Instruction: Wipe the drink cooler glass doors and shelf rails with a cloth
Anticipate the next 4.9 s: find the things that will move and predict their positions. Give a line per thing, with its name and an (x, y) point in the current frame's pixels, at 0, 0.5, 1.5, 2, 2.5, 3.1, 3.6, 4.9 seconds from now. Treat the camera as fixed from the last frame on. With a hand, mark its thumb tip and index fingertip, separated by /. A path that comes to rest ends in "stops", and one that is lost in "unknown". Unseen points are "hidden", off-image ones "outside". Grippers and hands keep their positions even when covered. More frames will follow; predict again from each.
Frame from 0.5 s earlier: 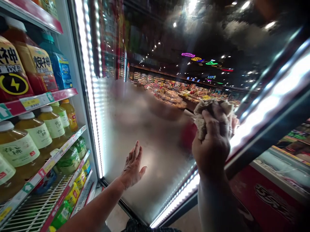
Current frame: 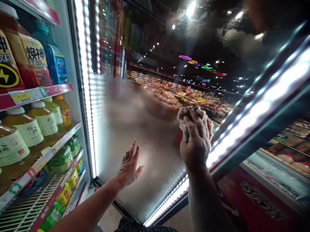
crumpled beige cloth: (193, 121) (200, 108) (168, 105) hidden hidden (146, 91) (143, 80) (121, 78)
left hand: (139, 164)/(138, 145) (139, 165)/(138, 145) (141, 169)/(139, 146) (143, 172)/(140, 145) (143, 172)/(142, 145) (141, 171)/(141, 146) stops
right hand: (188, 126)/(186, 114) (186, 117)/(183, 104) (161, 111)/(159, 102) unknown

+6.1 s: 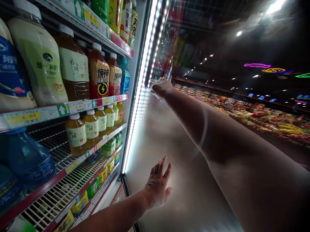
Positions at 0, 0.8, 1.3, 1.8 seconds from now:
crumpled beige cloth: (158, 88) (152, 84) (151, 81) (146, 85)
left hand: (168, 192)/(170, 163) (163, 190)/(170, 162) stops
right hand: (153, 91)/(155, 90) (146, 89)/(148, 89) (143, 84)/(146, 83) (140, 90)/(144, 88)

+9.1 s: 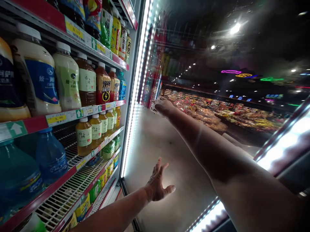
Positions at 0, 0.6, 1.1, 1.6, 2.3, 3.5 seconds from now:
crumpled beige cloth: (157, 105) (164, 101) (165, 107) (171, 108) (181, 110) (208, 127)
right hand: (156, 109)/(157, 111) (158, 105)/(156, 105) (160, 110)/(157, 109) (166, 110)/(162, 106) (176, 114)/(173, 107) (201, 135)/(195, 122)

